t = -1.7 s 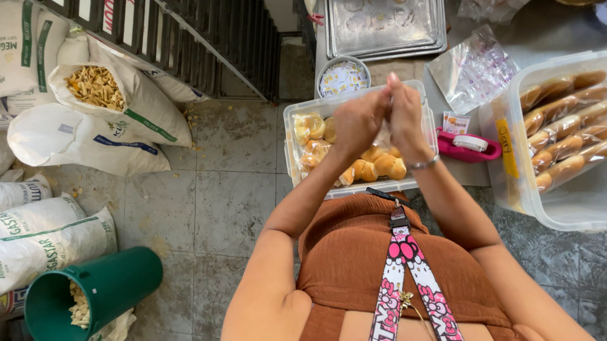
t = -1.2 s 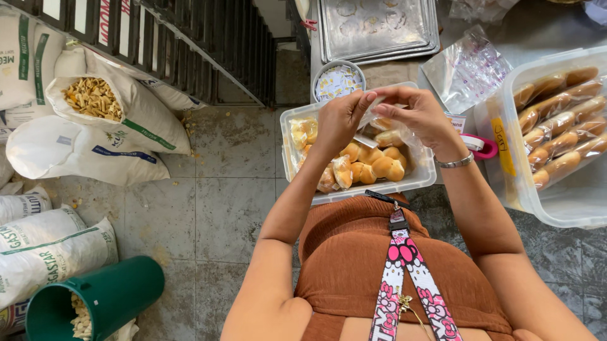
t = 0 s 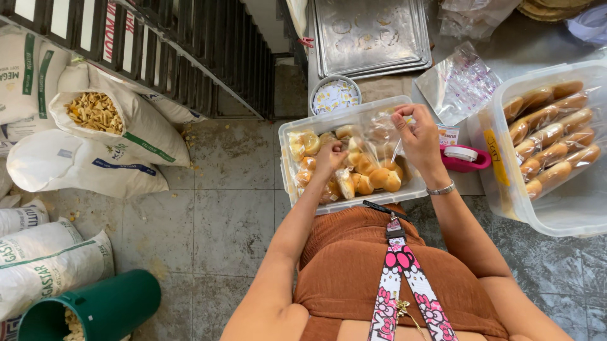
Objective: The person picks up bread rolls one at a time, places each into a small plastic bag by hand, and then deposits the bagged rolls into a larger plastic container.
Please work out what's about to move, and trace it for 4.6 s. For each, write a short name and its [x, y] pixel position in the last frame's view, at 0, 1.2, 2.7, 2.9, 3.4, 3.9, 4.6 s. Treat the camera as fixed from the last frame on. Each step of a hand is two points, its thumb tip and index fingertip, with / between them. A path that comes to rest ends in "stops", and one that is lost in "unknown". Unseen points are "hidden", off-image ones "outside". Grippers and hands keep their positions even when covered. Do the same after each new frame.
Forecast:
golden bread roll with a pale side: [349, 157] [347, 179] [340, 123] [346, 137] [365, 124] [359, 156] [361, 154]
small clear plastic bag: [386, 138] [376, 192] [353, 153] [362, 159] [363, 140] [358, 150] [360, 154]
left hand: [353, 153]/[342, 144] [349, 199]/[357, 168] [348, 138]/[333, 109] [357, 156]/[340, 122] [364, 150]/[362, 109] [340, 118]/[349, 115] [331, 89]/[333, 92]
right hand: [393, 118]/[396, 118] [365, 169]/[366, 161] [383, 157]/[376, 149] [383, 161]/[377, 153] [396, 148]/[388, 137] [375, 163]/[370, 156] [366, 169]/[366, 162]

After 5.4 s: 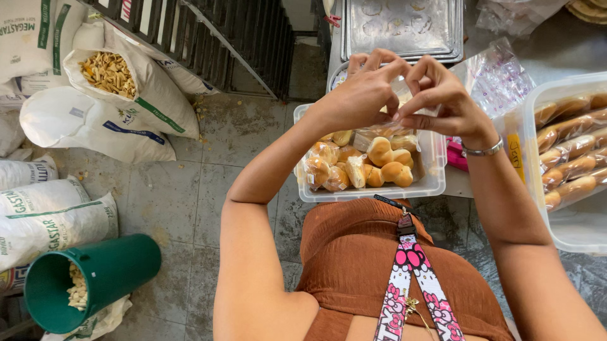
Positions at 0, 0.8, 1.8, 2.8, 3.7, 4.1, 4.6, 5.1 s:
golden bread roll with a pale side: [398, 97] [366, 98] [374, 123] [383, 146] [385, 104] [383, 125] [373, 131] [375, 136]
small clear plastic bag: [396, 102] [374, 93] [379, 113] [384, 141] [390, 102] [383, 121] [378, 126] [376, 131]
left hand: [392, 128]/[394, 119] [374, 65]/[362, 59] [379, 115]/[376, 107] [380, 132]/[393, 124] [374, 84]/[368, 77] [382, 114]/[380, 118] [377, 112]/[378, 108] [380, 113]/[382, 108]
right hand: [404, 129]/[400, 118] [389, 97]/[391, 105] [392, 114]/[397, 114] [396, 115]/[390, 104] [421, 91]/[416, 95] [403, 92]/[408, 92] [396, 102]/[398, 97] [391, 101]/[391, 100]

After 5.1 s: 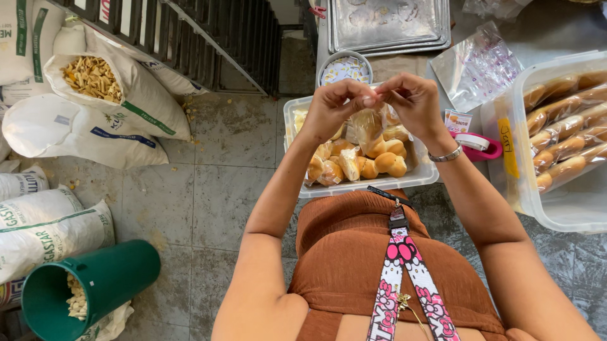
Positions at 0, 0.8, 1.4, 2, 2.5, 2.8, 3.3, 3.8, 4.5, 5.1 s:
golden bread roll with a pale side: [365, 126] [384, 105] [391, 124] hidden hidden hidden [415, 122] stops
small clear plastic bag: [366, 121] [384, 104] [393, 121] hidden hidden hidden [415, 122] stops
small clear plastic bag: hidden hidden hidden [394, 126] [367, 134] [374, 138] [384, 144] [373, 141] [366, 146] [376, 149]
left hand: [369, 102]/[370, 98] [381, 92]/[380, 79] [388, 105]/[378, 102] [388, 109]/[386, 102] [368, 114]/[361, 96] [391, 125]/[385, 125] [390, 124]/[381, 133] [370, 115]/[365, 121] [357, 118]/[354, 127] [364, 63]/[361, 58]
right hand: [379, 91]/[380, 89] [389, 89]/[389, 85] [406, 127]/[402, 125] [403, 102]/[403, 84] [383, 112]/[381, 108] [394, 88]/[387, 115] [388, 108]/[379, 120] [377, 132]/[372, 126] [383, 127]/[386, 129] [387, 143]/[389, 140]

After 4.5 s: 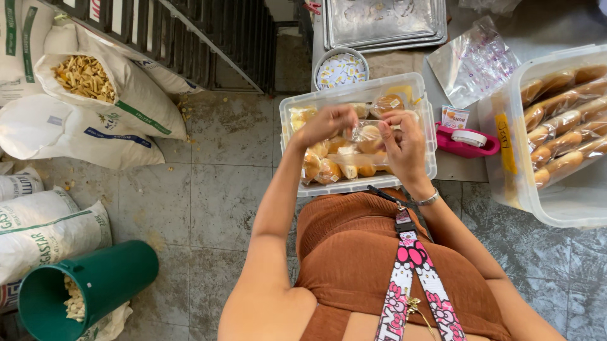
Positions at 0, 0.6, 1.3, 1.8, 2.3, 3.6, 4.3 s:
golden lobed bread roll: [369, 140] [369, 140] [369, 140] [379, 135] [372, 115] [367, 105] [392, 100]
small clear plastic bag: [365, 144] [375, 146] [417, 123] [421, 108] [417, 108] [396, 120] [406, 106]
left hand: [356, 116]/[353, 125] [363, 60]/[360, 55] [352, 68]/[351, 60] [388, 143]/[369, 134] [365, 116]/[359, 104] [360, 120]/[368, 86] [382, 126]/[392, 89]
right hand: [383, 125]/[386, 127] [386, 140]/[389, 138] [441, 113]/[445, 114] [443, 98]/[444, 94] [419, 120]/[429, 91] [390, 96]/[390, 91] [404, 69]/[409, 60]

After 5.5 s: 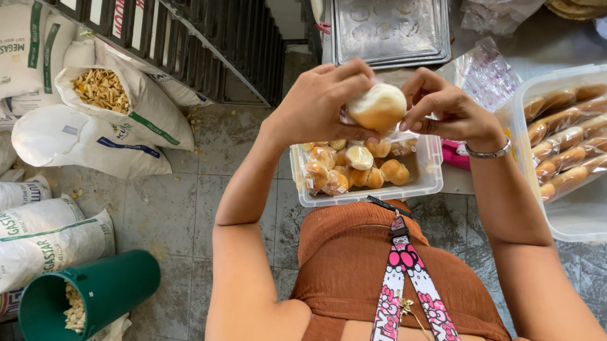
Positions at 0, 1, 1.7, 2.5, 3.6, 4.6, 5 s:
golden lobed bread roll: [377, 108] [404, 151] [377, 122] [341, 125] [367, 137] [367, 147] [367, 137]
small clear plastic bag: [377, 121] [402, 149] [379, 122] [353, 111] [369, 132] [367, 144] [367, 134]
small white paper label: hidden hidden hidden [343, 131] hidden [367, 146] hidden
left hand: [378, 139]/[377, 84] [385, 171]/[389, 141] [364, 137]/[359, 119] [332, 114]/[308, 101] [369, 132]/[366, 120] [366, 134]/[369, 123] [363, 127]/[362, 117]
right hand: [413, 131]/[408, 128] [413, 129]/[406, 131] [414, 116]/[407, 119] [380, 113]/[393, 102] [386, 118]/[406, 104] [374, 124]/[373, 116] [370, 124]/[370, 119]

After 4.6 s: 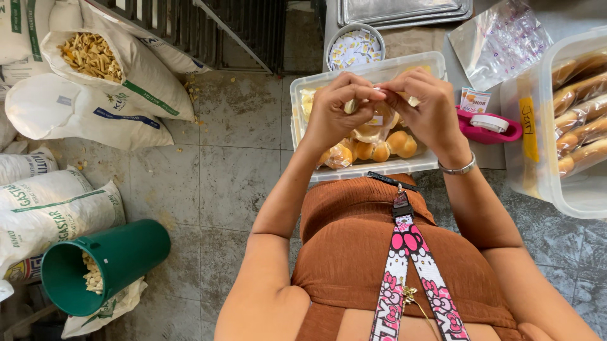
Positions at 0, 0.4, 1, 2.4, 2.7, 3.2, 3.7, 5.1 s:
golden lobed bread roll: [376, 121] [375, 110] [380, 104] [376, 135] [375, 117] [391, 88] [414, 77] hidden
small clear plastic bag: [376, 117] [375, 106] [381, 101] [377, 131] [375, 113] [391, 84] [416, 75] hidden
small white paper label: [375, 120] hidden hidden [381, 135] [392, 118] [407, 96] [418, 79] hidden
left hand: [374, 106]/[379, 94] [371, 98]/[370, 87] [366, 110]/[364, 106] [372, 127]/[383, 115] [376, 101]/[372, 92] [378, 65]/[366, 58] [373, 101]/[376, 97] [329, 81]/[343, 73]
right hand: [384, 95]/[383, 86] [379, 95]/[379, 89] [401, 80]/[404, 79] [383, 115]/[386, 107] [386, 94]/[387, 92] [400, 71]/[405, 79] [439, 59]/[443, 61] [399, 72]/[390, 66]

